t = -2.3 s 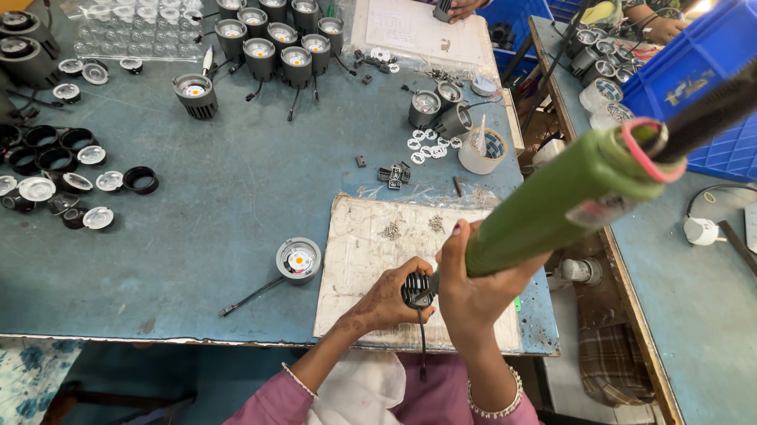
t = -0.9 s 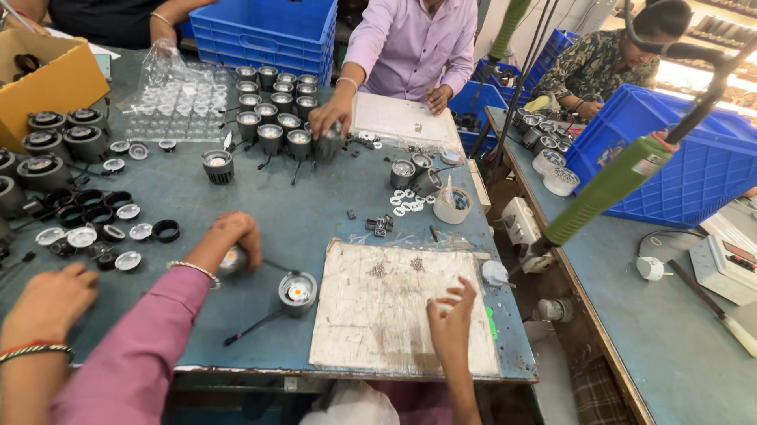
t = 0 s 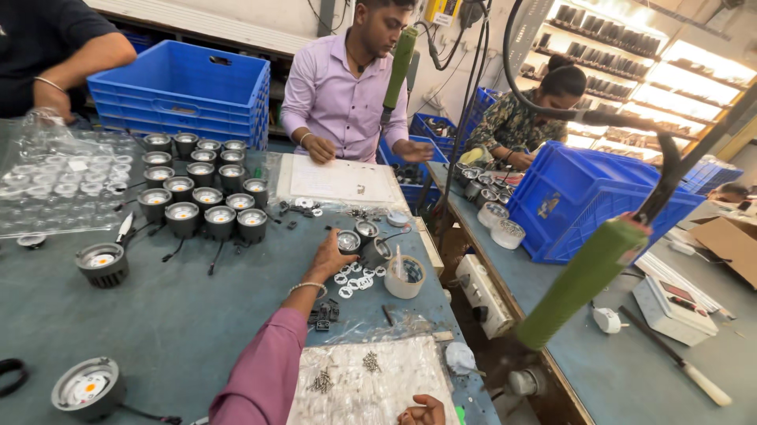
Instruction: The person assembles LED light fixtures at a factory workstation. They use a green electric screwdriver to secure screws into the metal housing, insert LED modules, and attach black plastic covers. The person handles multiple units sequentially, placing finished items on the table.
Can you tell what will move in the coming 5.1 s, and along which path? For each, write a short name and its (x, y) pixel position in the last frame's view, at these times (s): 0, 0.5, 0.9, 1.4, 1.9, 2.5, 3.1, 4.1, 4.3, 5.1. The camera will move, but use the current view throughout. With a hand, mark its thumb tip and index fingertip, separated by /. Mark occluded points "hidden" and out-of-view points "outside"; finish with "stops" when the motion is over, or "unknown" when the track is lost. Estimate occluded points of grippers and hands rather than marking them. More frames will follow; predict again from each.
grey light housing with cable: (348, 244) (304, 248) outside outside outside outside outside stops
left hand: (378, 250)/(349, 207) (336, 270)/(309, 227) outside outside outside outside outside outside outside outside
right hand: (400, 383)/(417, 372) (414, 414)/(414, 407) outside outside outside outside outside outside outside (346, 332)/(342, 323)

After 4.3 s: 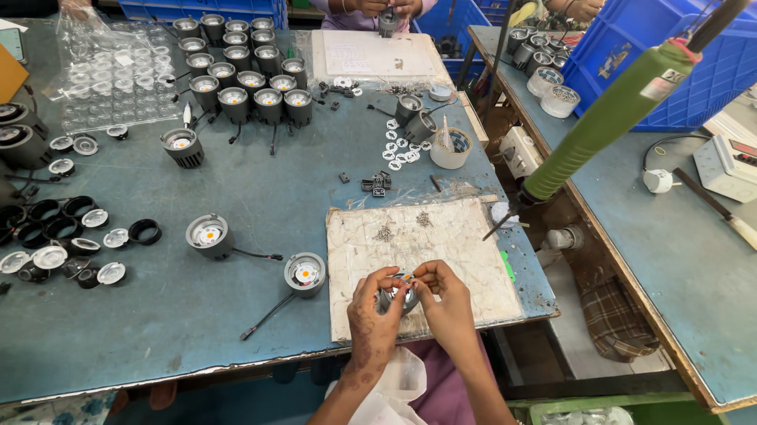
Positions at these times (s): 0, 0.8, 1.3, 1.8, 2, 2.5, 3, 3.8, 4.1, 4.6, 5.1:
white plastic LED holder ring: hidden hidden (392, 165) (400, 266) (399, 273) (402, 274) (402, 275) (402, 282) (404, 281) (407, 288) (409, 281)
left hand: (404, 288)/(396, 270) (398, 290)/(402, 289) (399, 287)/(402, 287) (393, 279)/(396, 277) (391, 280)/(395, 277) (391, 280)/(396, 277) (397, 281)/(397, 279) (393, 284)/(389, 284) (399, 283)/(392, 279) (399, 286)/(401, 285) (403, 280)/(403, 276)
right hand: (415, 283)/(417, 275) (404, 188)/(400, 182) (376, 161)/(380, 147) (401, 280)/(398, 249) (400, 288)/(397, 260) (407, 286)/(399, 260) (413, 287)/(401, 264) (414, 283)/(412, 281) (415, 287)/(417, 278) (428, 300)/(414, 287) (421, 294)/(419, 274)

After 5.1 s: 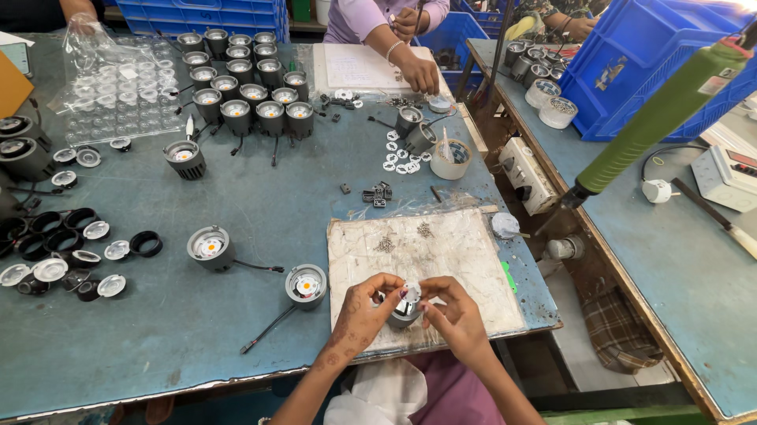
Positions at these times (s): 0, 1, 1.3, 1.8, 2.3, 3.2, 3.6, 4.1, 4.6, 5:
thin paste applicator stick: hidden hidden hidden hidden (519, 232) (520, 231) (524, 232) (520, 233) (501, 248) (440, 290)
right hand: (423, 307)/(421, 286) (423, 294)/(418, 289) (424, 293)/(419, 288) (505, 256)/(510, 249) (522, 234)/(526, 230) (516, 222)/(514, 226) (523, 223)/(521, 225) (519, 227)/(516, 228) (504, 251)/(497, 255) (457, 300)/(457, 292)

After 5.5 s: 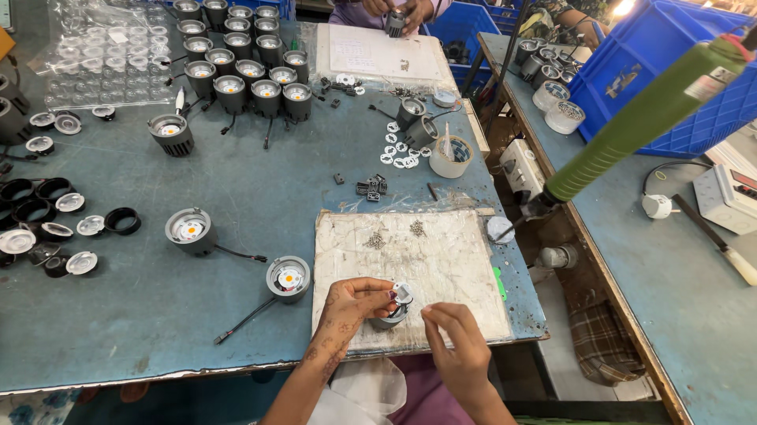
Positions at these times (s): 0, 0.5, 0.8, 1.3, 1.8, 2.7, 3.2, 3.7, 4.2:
thin paste applicator stick: (428, 314) (410, 309) (412, 310) (425, 313) (446, 285) (509, 250) stops
left hand: (387, 294)/(394, 290) (385, 293)/(392, 286) (385, 292)/(393, 287) (384, 293)/(393, 288) (385, 292)/(394, 288) (384, 296)/(392, 291) (386, 298)/(393, 293) (382, 310)/(388, 297) (379, 313)/(385, 303)
right hand: (427, 317)/(429, 309) (419, 331)/(415, 319) (430, 338)/(419, 318) (431, 325)/(430, 317) (466, 293)/(462, 292) (448, 299)/(443, 289) (416, 300)/(408, 301) stops

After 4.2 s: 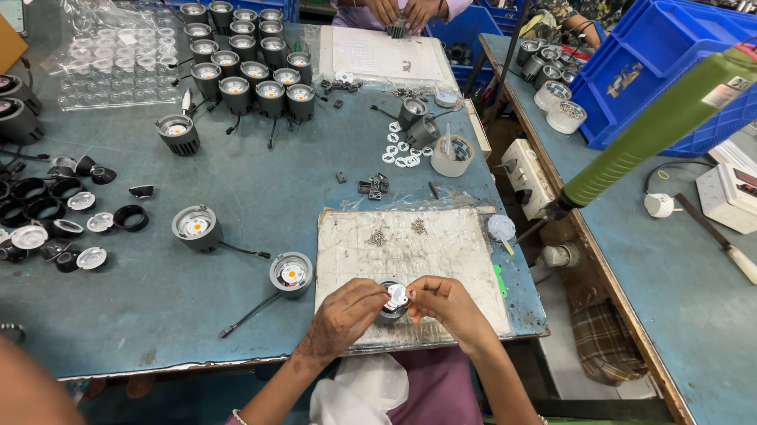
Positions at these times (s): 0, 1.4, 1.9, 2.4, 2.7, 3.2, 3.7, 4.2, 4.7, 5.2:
grey light housing with cable: (393, 302) (390, 303) (391, 302) (393, 303) (392, 303) (392, 303) (390, 302) (398, 313) (397, 330) (389, 326)
white plastic LED holder ring: (397, 294) (393, 293) (393, 293) (395, 290) (394, 292) (396, 291) (401, 288) (408, 308) (400, 328) (391, 324)
left hand: (379, 307)/(385, 297) (384, 296)/(382, 295) (383, 298)/(381, 295) (384, 296)/(384, 293) (382, 295)/(383, 293) (385, 297)/(384, 293) (391, 300)/(379, 286) (415, 340)/(380, 274) (416, 351)/(379, 302) (399, 356)/(381, 319)
right hand: (412, 291)/(404, 295) (405, 296)/(402, 291) (405, 296)/(401, 294) (407, 294)/(403, 292) (406, 295)/(401, 294) (407, 295)/(404, 293) (412, 290)/(406, 293) (420, 310)/(414, 309) (410, 327)/(410, 329) (402, 324)/(405, 327)

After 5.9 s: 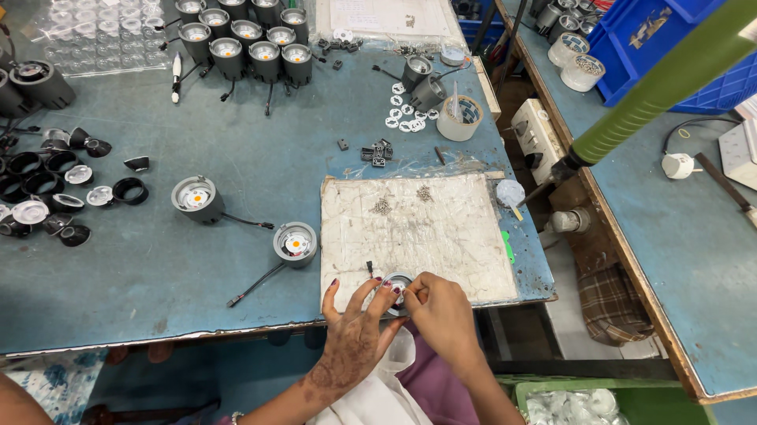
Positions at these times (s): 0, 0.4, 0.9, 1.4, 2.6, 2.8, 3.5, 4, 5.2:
grey light housing with cable: (396, 296) (398, 294) (397, 291) (395, 291) (414, 300) (410, 297) (400, 278) stops
white plastic LED holder ring: (397, 293) (398, 292) (397, 291) (396, 289) (414, 301) (409, 296) (400, 277) stops
small metal screw: hidden hidden hidden hidden hidden hidden hidden (417, 205) (504, 209)
left hand: (402, 321)/(389, 291) (402, 328)/(396, 287) (401, 320)/(397, 288) (402, 324)/(366, 274) (415, 327)/(417, 304) (409, 326)/(414, 299) (404, 307)/(401, 279) stops
right hand: (408, 292)/(413, 296) (419, 286)/(421, 285) (390, 341)/(385, 331) (401, 335)/(402, 305) (417, 327)/(427, 282) (412, 315)/(416, 275) (437, 253)/(428, 230) (419, 213)/(418, 204) (505, 211)/(505, 209)

